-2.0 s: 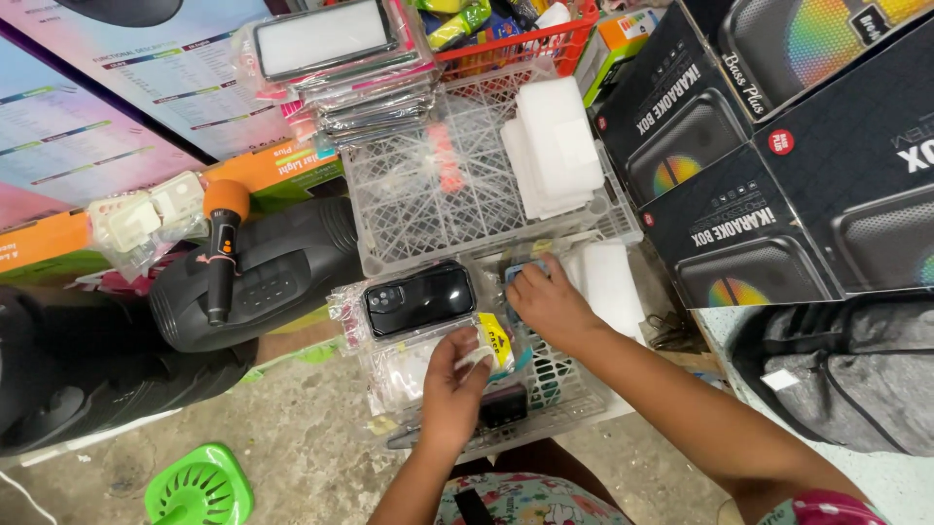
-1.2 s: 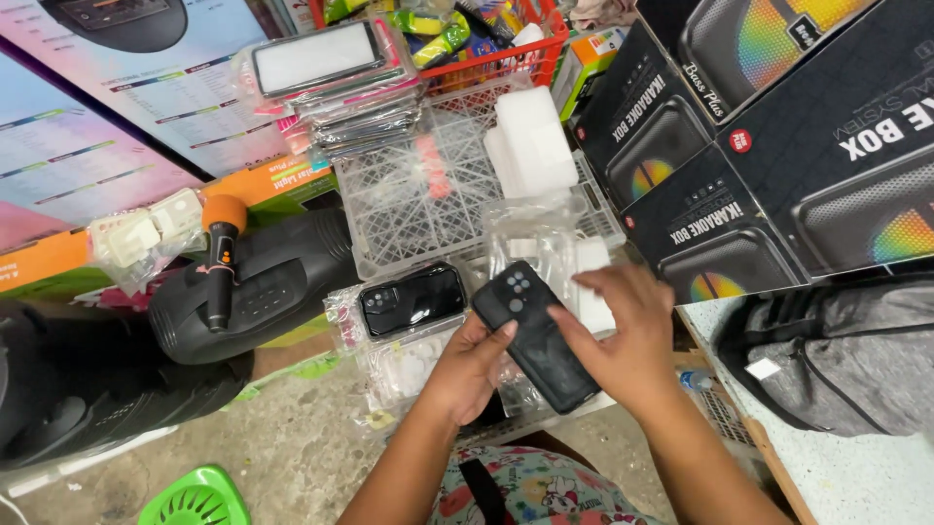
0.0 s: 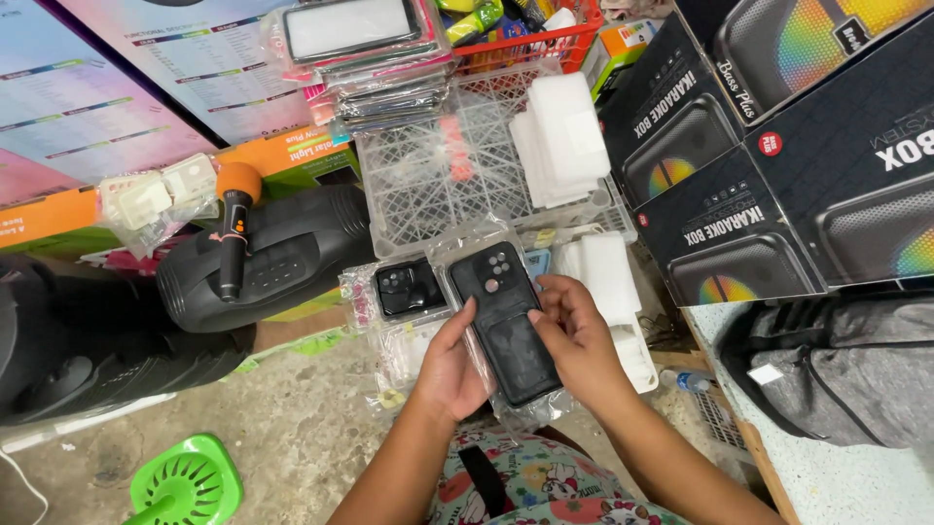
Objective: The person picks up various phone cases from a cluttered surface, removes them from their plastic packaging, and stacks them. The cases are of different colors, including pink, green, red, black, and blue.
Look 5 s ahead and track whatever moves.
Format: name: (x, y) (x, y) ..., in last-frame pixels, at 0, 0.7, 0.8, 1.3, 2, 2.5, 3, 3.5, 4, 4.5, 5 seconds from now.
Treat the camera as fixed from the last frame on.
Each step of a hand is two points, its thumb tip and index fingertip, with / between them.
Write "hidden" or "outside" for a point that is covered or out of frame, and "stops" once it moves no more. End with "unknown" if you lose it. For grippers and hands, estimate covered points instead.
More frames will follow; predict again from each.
black phone case: (505, 324) (463, 320) (459, 320) (454, 311) (459, 320) (473, 325) (496, 309) (531, 319) (533, 358) (515, 364) (489, 342)
clear plastic sleeve: (496, 309) (459, 322) (455, 322) (445, 316) (444, 305) (459, 309) (480, 341) (392, 296) (381, 290) (435, 298) (464, 314)
white foam insert: (569, 128) (567, 123) (569, 125) (540, 181) (460, 315) (472, 320) (497, 307) (532, 317) (531, 356) (514, 361) (490, 338)
left hand: (468, 300)/(514, 299) (411, 300)/(467, 279) (407, 300)/(465, 280) (403, 294)/(457, 270) (434, 307)/(474, 289) (425, 303)/(481, 289) (460, 315)/(484, 290) (427, 317)/(415, 280) (416, 308)/(405, 275) (458, 333)/(458, 285) (454, 317)/(480, 303)
right hand: (532, 317)/(536, 281) (542, 169)/(590, 136) (548, 168)/(594, 137) (537, 246)/(589, 188) (477, 384)/(493, 323) (487, 381)/(507, 331) (527, 340)/(536, 319) (567, 342)/(573, 320) (564, 382)/(570, 358) (547, 384)/(546, 363) (532, 410)/(552, 338)

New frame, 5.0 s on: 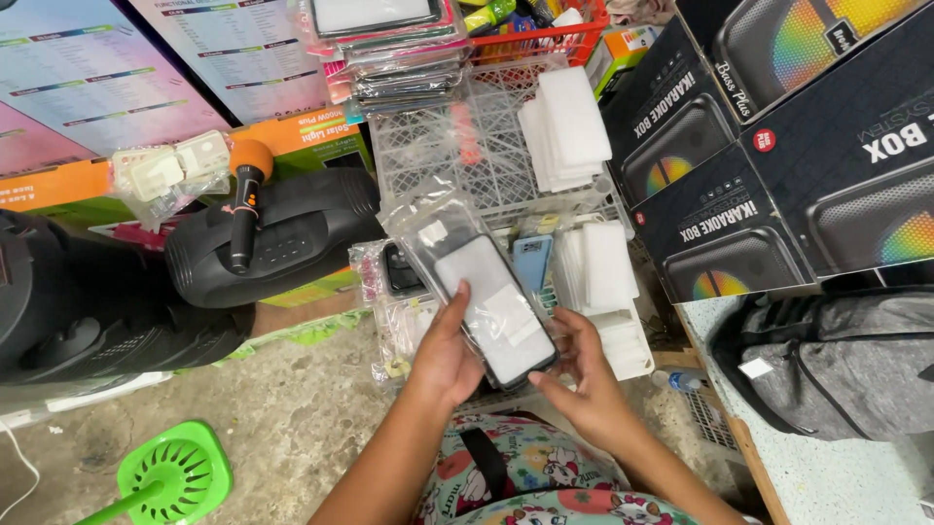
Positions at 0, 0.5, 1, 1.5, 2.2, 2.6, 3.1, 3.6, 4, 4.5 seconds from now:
black phone case: (495, 311) (502, 278) (496, 273) (499, 279) (464, 252) (463, 255) (468, 258) (480, 265) (503, 267) (499, 278)
clear plastic sleeve: (471, 283) (502, 284) (496, 278) (496, 280) (461, 252) (462, 255) (467, 258) (478, 265) (500, 262) (495, 274)
white foam insert: (495, 309) (502, 277) (496, 271) (499, 277) (464, 251) (463, 254) (468, 257) (480, 264) (503, 265) (499, 276)
left hand: (463, 283)/(487, 275) (513, 318)/(517, 294) (507, 343)/(510, 273) (520, 340)/(522, 306) (509, 311)/(493, 273) (512, 310)/(491, 276) (521, 307)/(501, 278) (524, 312)/(508, 289) (536, 337)/(526, 293) (547, 350)/(528, 295)
right hand: (534, 378)/(555, 310) (540, 353)/(572, 291) (558, 352)/(556, 329) (559, 324)/(562, 320) (541, 340)/(550, 317) (548, 328)/(549, 314) (570, 313)/(570, 308) (566, 313)/(561, 310) (554, 314)/(541, 295) (563, 318)/(546, 273)

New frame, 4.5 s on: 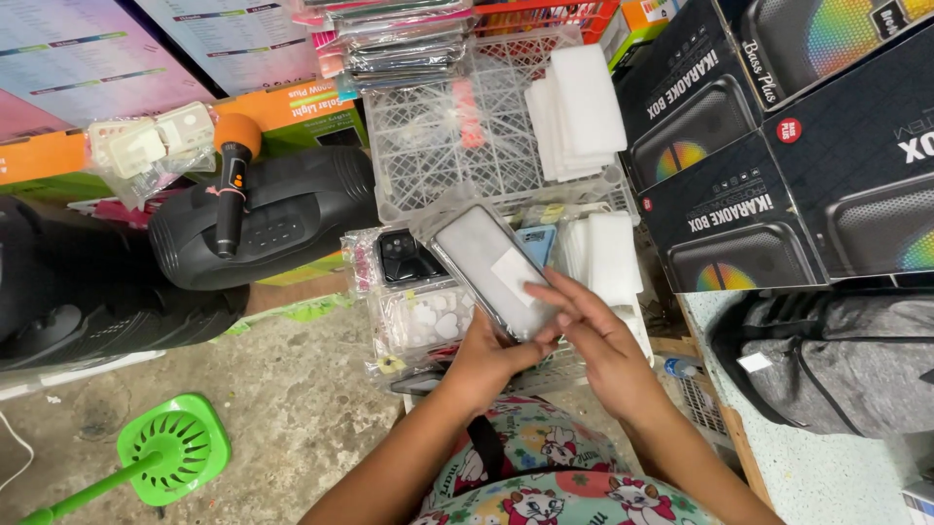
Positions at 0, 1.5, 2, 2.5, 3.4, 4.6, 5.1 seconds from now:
black phone case: (498, 274) (512, 278) (468, 270) (446, 237) outside outside outside
clear plastic sleeve: (493, 270) (509, 270) (462, 266) (436, 236) outside outside outside
white foam insert: (498, 273) (512, 277) (468, 269) (446, 237) outside outside outside
left hand: (546, 351)/(527, 291) (539, 347)/(537, 307) (484, 296)/(496, 288) (369, 268)/(358, 254) outside (374, 166)/(374, 168) (497, 255)/(489, 232)
right hand: (564, 320)/(547, 272) (535, 322)/(573, 266) (512, 328)/(509, 324) (509, 257)/(508, 249) outside (508, 197)/(511, 185) (543, 233)/(574, 194)

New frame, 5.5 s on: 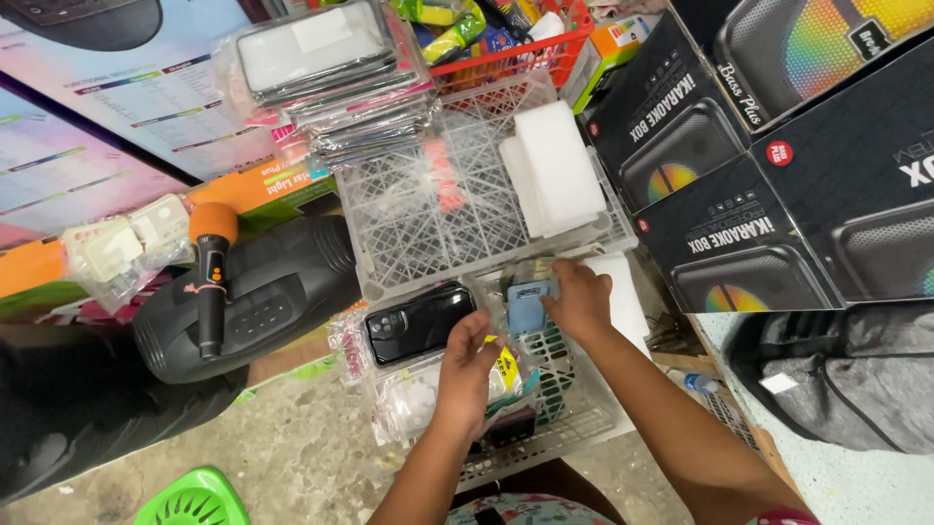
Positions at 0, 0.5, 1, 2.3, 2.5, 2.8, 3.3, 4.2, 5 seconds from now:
light blue phone case: (528, 306) (531, 320) (552, 353) (457, 375) (446, 385) (450, 388) (457, 371) (492, 388) (618, 371)
plastic sleeve with yellow tab: (528, 277) (531, 296) (559, 347) (442, 398) (430, 411) (434, 411) (442, 394) (480, 402) (514, 362)
white foam insert: (560, 162) (560, 162) (560, 162) (560, 162) (556, 170) (556, 167) (501, 268) (491, 376) (610, 360)
left hand: (498, 345)/(486, 318) (491, 355)/(483, 332) (544, 388)/(495, 304) (402, 376)/(442, 360) (377, 388)/(427, 362) (382, 388)/(431, 364) (395, 374)/(442, 351) (470, 384)/(483, 362) (557, 409)/(548, 368)
right hand: (544, 301)/(553, 267) (542, 314)/(539, 291) (583, 345)/(574, 324) (515, 308)/(548, 280) (539, 235)/(590, 198) (541, 227)/(594, 178) (513, 354)/(545, 295) (550, 458)/(558, 408) (665, 430)/(668, 402)

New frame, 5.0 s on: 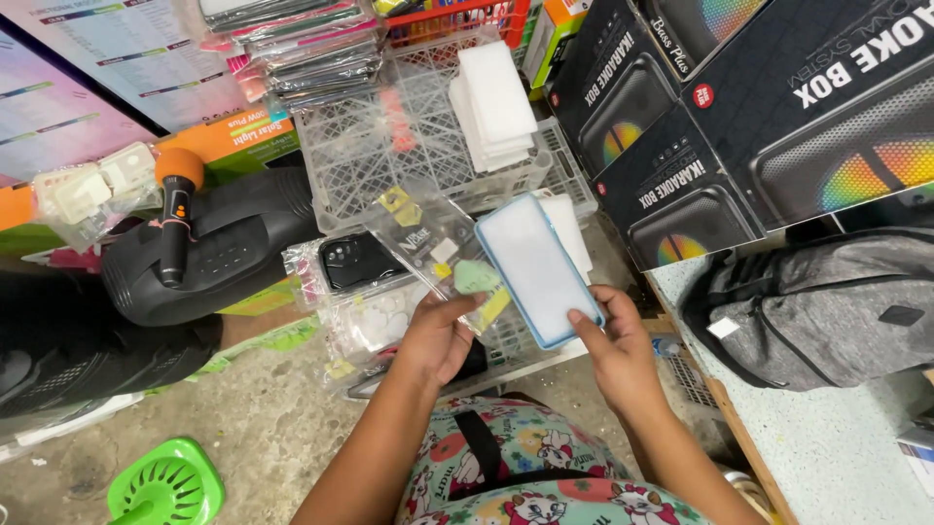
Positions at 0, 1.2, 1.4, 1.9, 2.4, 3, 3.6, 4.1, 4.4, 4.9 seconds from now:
light blue phone case: (539, 271) (527, 322) (524, 328) (519, 308) (499, 284) (491, 251) (494, 259) (503, 272) (501, 265) (507, 275)
plastic sleeve with yellow tab: (438, 255) (403, 228) (415, 214) (464, 229) (469, 231) (488, 250) (492, 259) (501, 266) (499, 257) (504, 265)
white foam insert: (539, 271) (527, 322) (524, 328) (518, 308) (499, 284) (491, 251) (494, 259) (503, 272) (501, 264) (507, 274)
left hand: (477, 299)/(473, 266) (447, 265)/(456, 245) (460, 263)/(481, 236) (509, 287)/(534, 262) (489, 274)/(523, 273) (516, 311)/(545, 310) (517, 321)/(530, 303) (504, 303)/(540, 304) (513, 327)/(534, 314) (502, 331)/(508, 314)
right hand: (574, 315)/(580, 294) (573, 355)/(565, 333) (566, 354)/(559, 334) (558, 342)/(562, 317) (537, 360)/(577, 293) (548, 337)/(577, 276) (546, 357)/(545, 344) (538, 326)/(540, 320) (528, 323)/(550, 274) (518, 317)/(549, 262)

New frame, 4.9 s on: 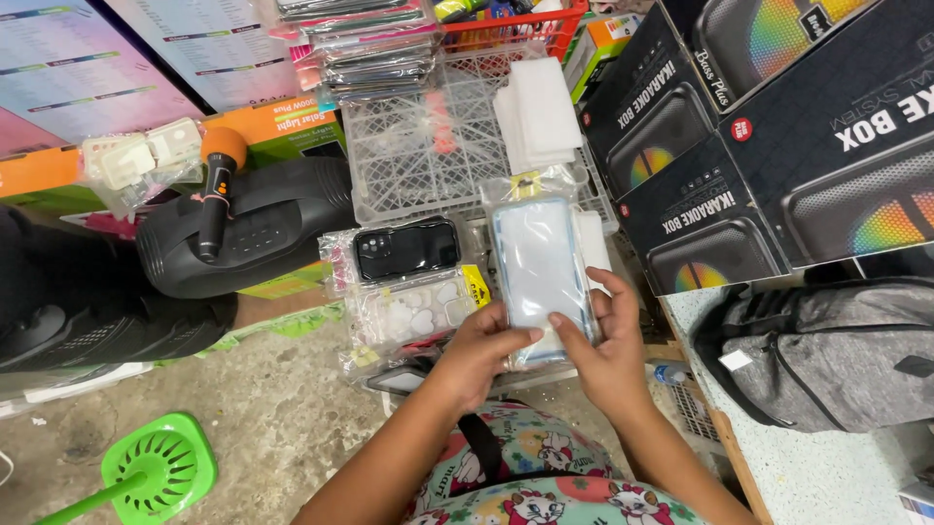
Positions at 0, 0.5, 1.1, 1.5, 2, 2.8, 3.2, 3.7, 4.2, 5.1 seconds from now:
light blue phone case: (543, 280) (471, 271) (407, 277) (342, 190) outside outside outside stops
plastic sleeve with yellow tab: (541, 270) (466, 264) (398, 275) (332, 193) outside outside outside stops
white foam insert: (543, 280) (471, 271) (407, 277) (342, 190) outside outside outside stops
black and grey phone case: (509, 235) (509, 235) (509, 235) (509, 235) (509, 235) (509, 235) (509, 235) (509, 235) (499, 242) (524, 259)
left hand: (534, 334)/(538, 319) (484, 302)/(486, 291) (338, 262)/(364, 253) (271, 206)/(267, 192) (250, 25)/(228, 8) outside (294, 160)/(267, 134) (440, 256)/(438, 233) (465, 255)/(465, 237) (489, 244)/(462, 178)
right hand: (554, 321)/(589, 270) (511, 348)/(544, 291) (472, 291)/(434, 281) (415, 207)/(421, 183) outside outside (433, 150)/(433, 133) (527, 229)/(545, 200) (518, 232)/(524, 212) (554, 218)/(545, 197)

